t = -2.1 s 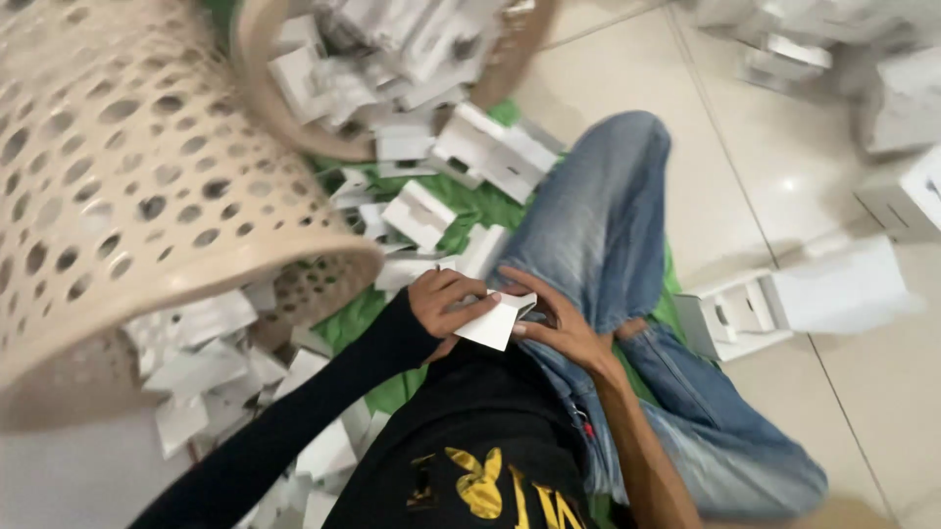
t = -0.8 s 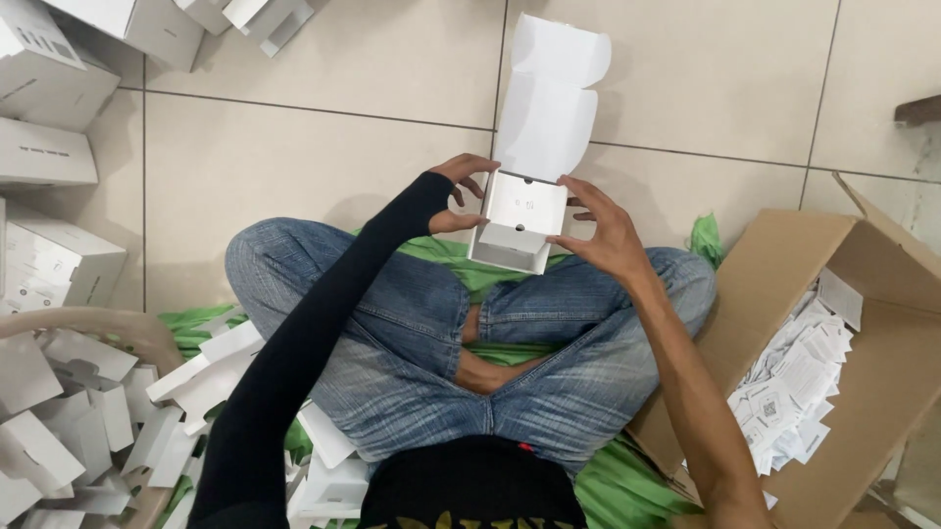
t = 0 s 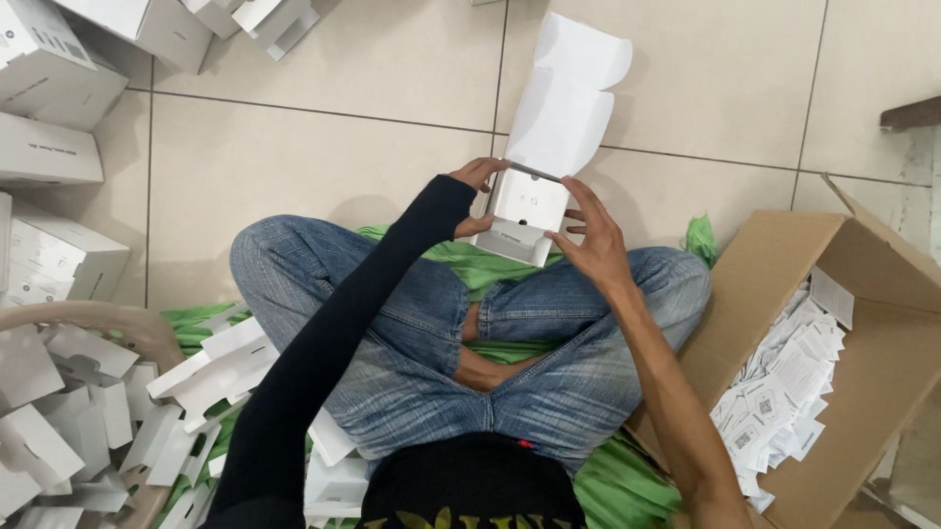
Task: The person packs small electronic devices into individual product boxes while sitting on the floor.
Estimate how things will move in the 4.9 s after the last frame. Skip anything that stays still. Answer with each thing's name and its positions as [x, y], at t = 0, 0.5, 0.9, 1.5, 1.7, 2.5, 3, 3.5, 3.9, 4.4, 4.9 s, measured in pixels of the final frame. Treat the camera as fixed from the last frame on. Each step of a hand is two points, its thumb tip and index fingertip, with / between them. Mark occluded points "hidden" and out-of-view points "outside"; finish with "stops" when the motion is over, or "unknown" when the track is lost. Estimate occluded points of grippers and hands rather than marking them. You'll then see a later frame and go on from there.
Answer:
white product box: [522, 220] [535, 220] [527, 210] [531, 206] [523, 216] [530, 205] [539, 184] [532, 190] [526, 192] [581, 6] hidden
left hand: [494, 225]/[507, 164] [497, 222]/[510, 157] [497, 217]/[510, 150] [502, 215]/[514, 152] [499, 224]/[511, 160] [534, 151]/[518, 100] [518, 191]/[521, 128] [494, 179]/[486, 158] [523, 203]/[490, 153] [549, 144]/[528, 72] [290, 18]/outside
right hand: [545, 239]/[563, 179] [559, 243]/[580, 181] [546, 231]/[564, 176] [556, 230]/[569, 183] [553, 234]/[559, 190] [605, 141]/[608, 125] [578, 198]/[582, 150] [601, 190]/[585, 172] [558, 224]/[580, 177] [558, 170]/[588, 118] [424, 149]/[424, 105]

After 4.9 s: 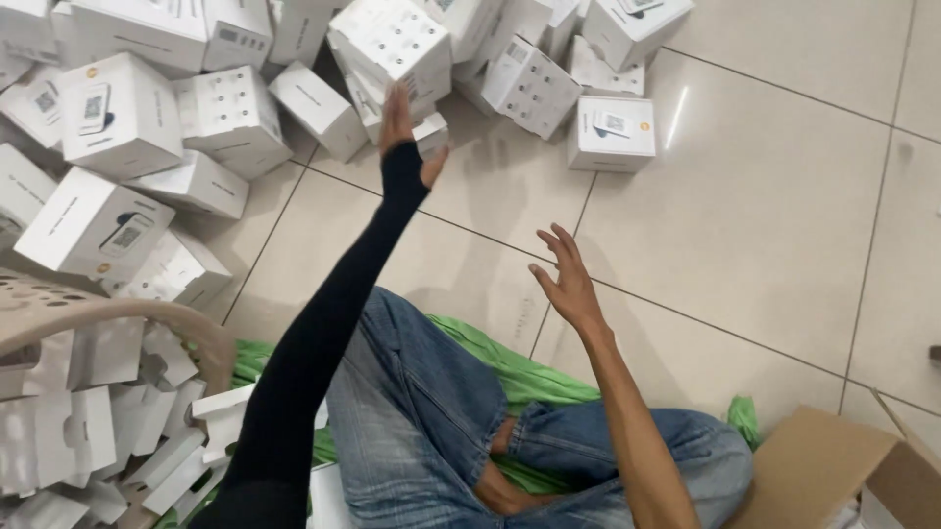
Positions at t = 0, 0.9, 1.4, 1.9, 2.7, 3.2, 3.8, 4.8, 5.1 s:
white product box: [391, 47] [538, 310] [577, 368] [556, 372] [616, 402] [745, 502] stops
white leaflet with QR code: hidden hidden hidden hidden [874, 519] outside [646, 464] [730, 527] [711, 511]
white Jio leaflet: hidden hidden hidden hidden hidden hidden outside outside [714, 503]
left hand: [451, 149]/[400, 86] [523, 337]/[524, 263] [529, 390]/[560, 349] [532, 234]/[516, 185] [550, 359]/[562, 311] [672, 458]/[697, 419] [663, 461]/[697, 433] [752, 485]/[778, 510] [745, 490]/[755, 510]
right hand: [530, 267]/[539, 233] [548, 339]/[566, 306] [613, 357]/[593, 333] [581, 367]/[584, 343] [859, 523]/[890, 508] outside outside outside outside

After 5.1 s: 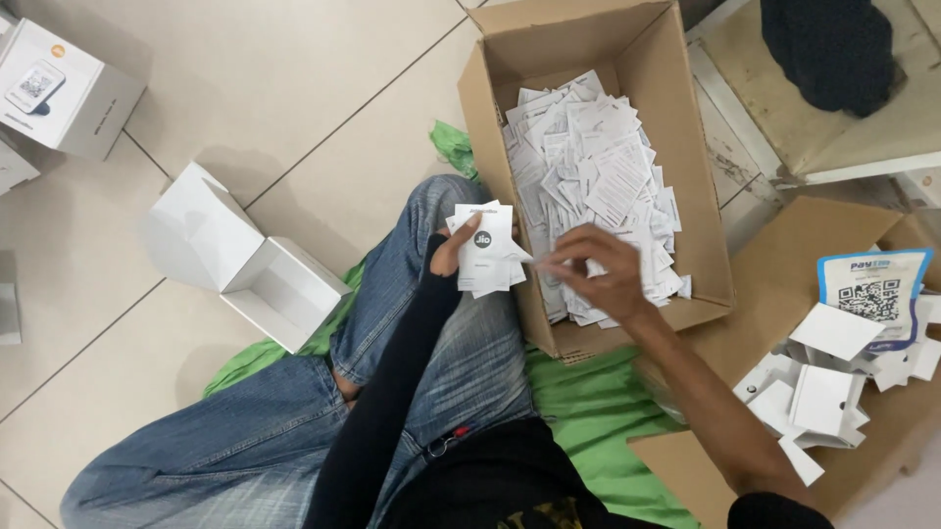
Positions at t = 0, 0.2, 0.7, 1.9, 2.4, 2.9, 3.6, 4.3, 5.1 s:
white leaflet with QR code: [488, 253] [442, 265] [432, 278] [395, 256] [324, 263] [333, 236] [333, 236] [333, 236] hidden
white Jio leaflet: [484, 247] [438, 260] [427, 275] [390, 257] [322, 261] [333, 236] [333, 236] [333, 236] hidden
white leaflet with printed text: [515, 254] [588, 261] [576, 247] [576, 247] [576, 247] hidden hidden hidden hidden
folded white cardboard insert: outside outside outside outside outside outside outside [303, 272] [293, 269]
left hand: [477, 221]/[500, 221] [427, 240]/[440, 236] [403, 270]/[415, 260] [366, 257]/[367, 239] [312, 249]/[309, 247] [218, 488]/[176, 479] outside [268, 290]/[249, 268] [278, 312]/[230, 291]
right hand: [545, 267]/[550, 259] [606, 227]/[607, 215] [548, 166]/[545, 159] [435, 207]/[428, 191] [321, 268]/[305, 228] [154, 482]/[107, 484] outside [296, 258]/[263, 239] [267, 266]/[263, 263]

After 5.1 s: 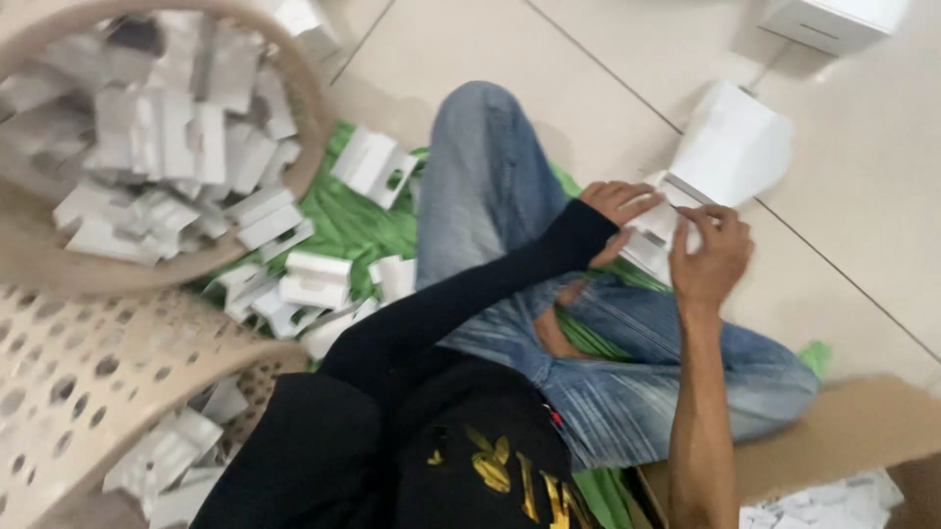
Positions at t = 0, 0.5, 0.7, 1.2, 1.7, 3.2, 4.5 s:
folded white cardboard insert: [657, 231] [639, 237] [639, 237] [639, 237] [639, 237] [639, 237] hidden
square white cardboard insert: hidden hidden hidden hidden [342, 343] [700, 211] hidden
left hand: [626, 232]/[660, 196] [327, 422]/[331, 409] [299, 481]/[294, 466] [303, 480]/[286, 443] [353, 391]/[359, 345] [654, 216]/[689, 164] [655, 226]/[686, 158]
right hand: [681, 221]/[682, 216] [304, 356]/[285, 349] [292, 419]/[277, 415] [333, 447]/[302, 440] [360, 393]/[333, 317] [699, 257]/[757, 207] [691, 249]/[750, 212]

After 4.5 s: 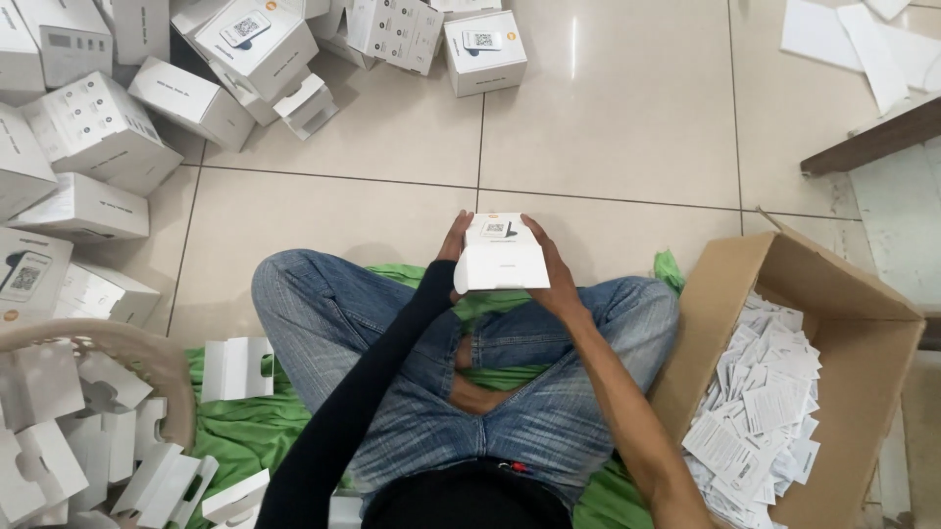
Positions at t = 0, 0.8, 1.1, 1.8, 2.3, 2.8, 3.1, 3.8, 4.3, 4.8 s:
white product box: [500, 253] [509, 240] [507, 230] hidden hidden hidden hidden hidden hidden hidden
white product box: [256, 44] [256, 44] [256, 44] [256, 44] [256, 44] [249, 73] [321, 130] [476, 242] [471, 284] [491, 250]
left hand: [474, 270]/[458, 212] [486, 281]/[467, 242] [483, 274]/[489, 217] [497, 192]/[478, 123] [272, 130]/[202, 90] [241, 90]/[227, 96] [291, 134]/[282, 130] [446, 247]/[438, 250] [459, 288]/[460, 280] [471, 277]/[480, 268]
right hand: [517, 264]/[526, 215] [532, 283]/[542, 252] [534, 280]/[539, 230] [540, 202]/[561, 147] [321, 160]/[322, 100] [297, 85]/[328, 38] [377, 151]/[389, 145] [512, 250]/[513, 238] [515, 258]/[508, 241] [518, 289]/[538, 248]

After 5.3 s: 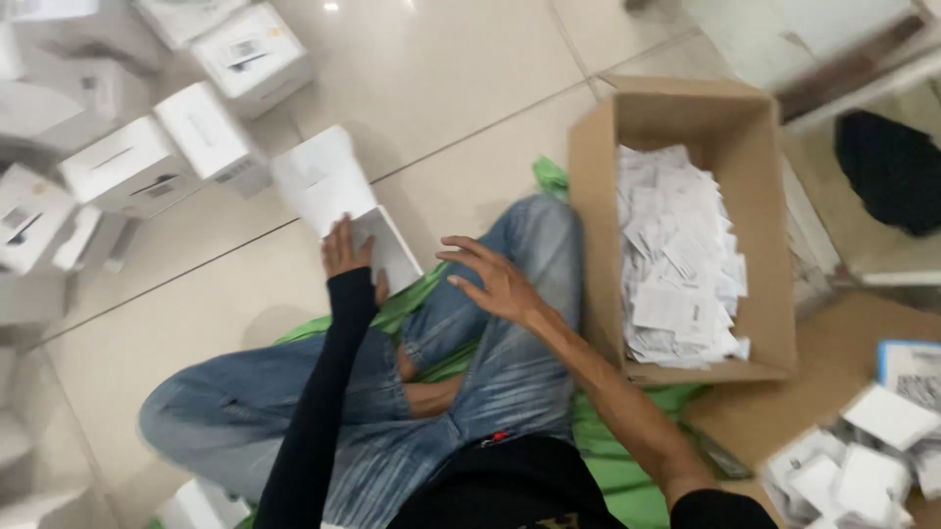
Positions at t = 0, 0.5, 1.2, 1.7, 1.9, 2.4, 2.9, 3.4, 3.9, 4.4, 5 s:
white Jio leaflet: hidden [684, 200] [676, 213] [595, 283] [568, 289] [538, 289] [536, 289] [452, 293] [402, 250] [386, 228] [319, 341]
white leaflet with QR code: hidden hidden hidden [750, 197] [750, 197] [715, 195] [740, 166] [474, 287] [394, 248] [356, 230] hidden
left hand: [376, 272]/[366, 234] [407, 258]/[396, 219] [535, 268]/[540, 248] [596, 269]/[606, 271] [583, 285]/[582, 273] [549, 286]/[543, 266] [544, 283]/[543, 267] [454, 281]/[448, 268] [394, 238]/[378, 224] [395, 222]/[352, 215] [230, 515]/outside
right hand: [455, 276]/[442, 252] [667, 215]/[713, 181] [707, 210]/[703, 198] [640, 310]/[644, 284] [655, 263]/[659, 241] [698, 211]/[724, 179] [748, 171]/[756, 150] [458, 244]/[446, 240] [446, 220]/[450, 191] [430, 251]/[425, 222] outside

